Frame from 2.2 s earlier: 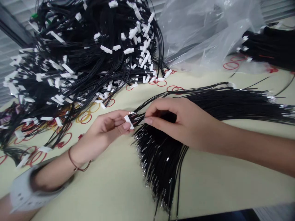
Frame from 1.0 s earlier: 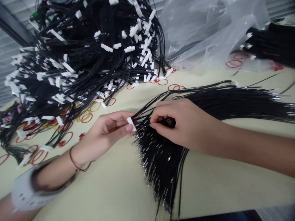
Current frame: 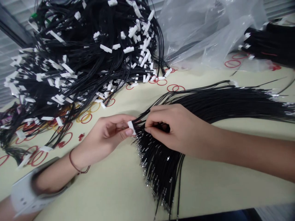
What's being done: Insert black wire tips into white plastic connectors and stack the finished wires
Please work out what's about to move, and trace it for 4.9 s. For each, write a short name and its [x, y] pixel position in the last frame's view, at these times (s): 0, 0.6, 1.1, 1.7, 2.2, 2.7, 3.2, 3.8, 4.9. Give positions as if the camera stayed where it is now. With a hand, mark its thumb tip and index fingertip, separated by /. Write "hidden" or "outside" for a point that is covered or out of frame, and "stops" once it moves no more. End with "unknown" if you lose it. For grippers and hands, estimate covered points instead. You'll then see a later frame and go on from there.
white plastic connector with black wires: [132, 128] [125, 121] [121, 121] [121, 119] [126, 124] [128, 125] [128, 126] [130, 130] [131, 131]
single black wire with metal tip: [143, 128] [142, 121] hidden hidden hidden hidden hidden hidden hidden
single black wire with metal tip: hidden hidden hidden [148, 120] [142, 124] [145, 119] [145, 122] [143, 123] [141, 128]
left hand: [135, 132]/[142, 122] [126, 121]/[132, 113] [123, 123]/[128, 116] [128, 119]/[132, 113] [132, 125]/[137, 119] [133, 127]/[138, 119] [134, 128]/[139, 119] [135, 132]/[141, 126] [137, 138]/[143, 126]
right hand: [151, 127]/[150, 133] [154, 121]/[148, 120] [158, 133]/[151, 137] [160, 120]/[155, 123] [150, 122]/[149, 126] [151, 119]/[153, 123] [152, 123]/[153, 130] [150, 123]/[151, 130] [148, 127]/[149, 131]

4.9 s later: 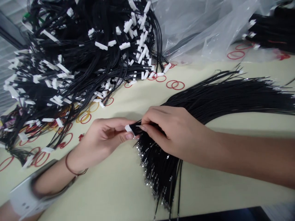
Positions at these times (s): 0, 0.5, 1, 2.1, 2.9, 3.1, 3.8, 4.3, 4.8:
white plastic connector with black wires: [130, 130] [126, 123] [128, 127] [132, 135] [125, 123] stops
single black wire with metal tip: [139, 126] [141, 112] [139, 122] [140, 132] [146, 112] [149, 110] [150, 107] hidden hidden
left hand: [135, 137]/[141, 124] [133, 125]/[139, 119] [135, 129]/[141, 121] [136, 138]/[142, 135] [132, 124]/[136, 117] [132, 124]/[135, 116] [133, 124]/[137, 117] [133, 124]/[137, 117] [133, 125]/[137, 120]
right hand: [146, 126]/[148, 130] [150, 111]/[146, 119] [150, 121]/[140, 116] [149, 130]/[140, 132] [154, 109]/[150, 111] [152, 109]/[150, 103] [155, 111]/[157, 112] [154, 153]/[148, 152] [161, 129]/[161, 135]

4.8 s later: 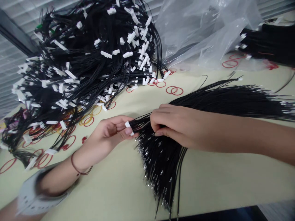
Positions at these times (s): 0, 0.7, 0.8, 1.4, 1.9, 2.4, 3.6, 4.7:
single black wire with metal tip: [153, 132] [148, 124] [148, 124] [150, 122] [141, 133] [150, 122] [147, 124] [139, 138]
right hand: [162, 132]/[162, 137] [153, 122]/[155, 127] [153, 123]/[155, 127] [156, 121]/[158, 126] [152, 131]/[152, 133] [159, 122]/[159, 126] [158, 126]/[155, 127] [149, 139]/[147, 139]

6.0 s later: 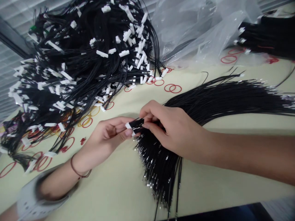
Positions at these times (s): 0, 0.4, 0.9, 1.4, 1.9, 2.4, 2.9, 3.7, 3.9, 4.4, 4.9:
white plastic connector with black wires: [130, 128] [131, 129] [131, 130] [132, 132] [133, 132] [128, 125] [126, 124] [130, 129] [130, 130] [131, 131] [132, 134]
single black wire with metal tip: [141, 125] [141, 127] [140, 128] [140, 130] [139, 136] [141, 123] [144, 115] [138, 130] [138, 130] [139, 131] [138, 136]
left hand: [136, 130]/[142, 120] [137, 131]/[144, 120] [137, 133]/[144, 120] [139, 134]/[146, 120] [138, 137]/[147, 130] [133, 127]/[139, 119] [133, 125]/[138, 118] [136, 130]/[141, 122] [135, 132]/[140, 123] [135, 133]/[141, 124] [136, 137]/[141, 128]
right hand: [150, 125]/[143, 120] [150, 127]/[143, 125] [151, 129]/[142, 127] [150, 129]/[141, 129] [152, 132]/[142, 136] [152, 121]/[146, 123] [153, 113]/[148, 116] [150, 127]/[143, 131] [148, 127]/[145, 133] [147, 128]/[146, 136] [143, 130]/[141, 136]

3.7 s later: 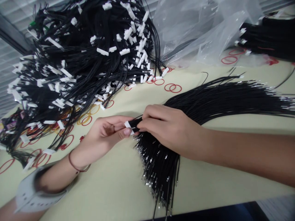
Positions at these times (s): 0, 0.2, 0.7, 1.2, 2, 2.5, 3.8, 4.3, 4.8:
single black wire with metal tip: [137, 129] [138, 129] [138, 130] [137, 134] [144, 126] [143, 127] [144, 126] [143, 126] [140, 128]
left hand: [135, 129]/[140, 121] [134, 131]/[139, 121] [135, 132]/[140, 123] [135, 135]/[140, 126] [134, 129]/[137, 122] [133, 127]/[136, 122] [133, 128]/[136, 122] [133, 129]/[136, 122] [134, 131]/[138, 123]
right hand: [149, 126]/[142, 129] [147, 126]/[144, 132] [146, 127]/[145, 135] [142, 129]/[140, 135] [152, 123]/[149, 127] [145, 126]/[149, 128] [153, 124]/[150, 127] [154, 124]/[150, 127] [149, 126]/[147, 129]

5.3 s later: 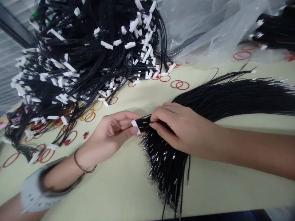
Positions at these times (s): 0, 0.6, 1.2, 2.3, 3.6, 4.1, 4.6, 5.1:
single black wire with metal tip: [148, 125] [146, 128] [148, 126] [144, 133] [146, 128] stops
left hand: [141, 128]/[145, 121] [142, 130]/[147, 121] [140, 128]/[145, 121] [142, 137]/[152, 124] [140, 128]/[146, 121] [141, 128]/[147, 120] [142, 130]/[148, 121] [142, 132]/[148, 121]
right hand: [153, 123]/[156, 127] [152, 127]/[154, 130] [155, 118]/[149, 123] [150, 127]/[148, 135] [152, 127]/[156, 132] stops

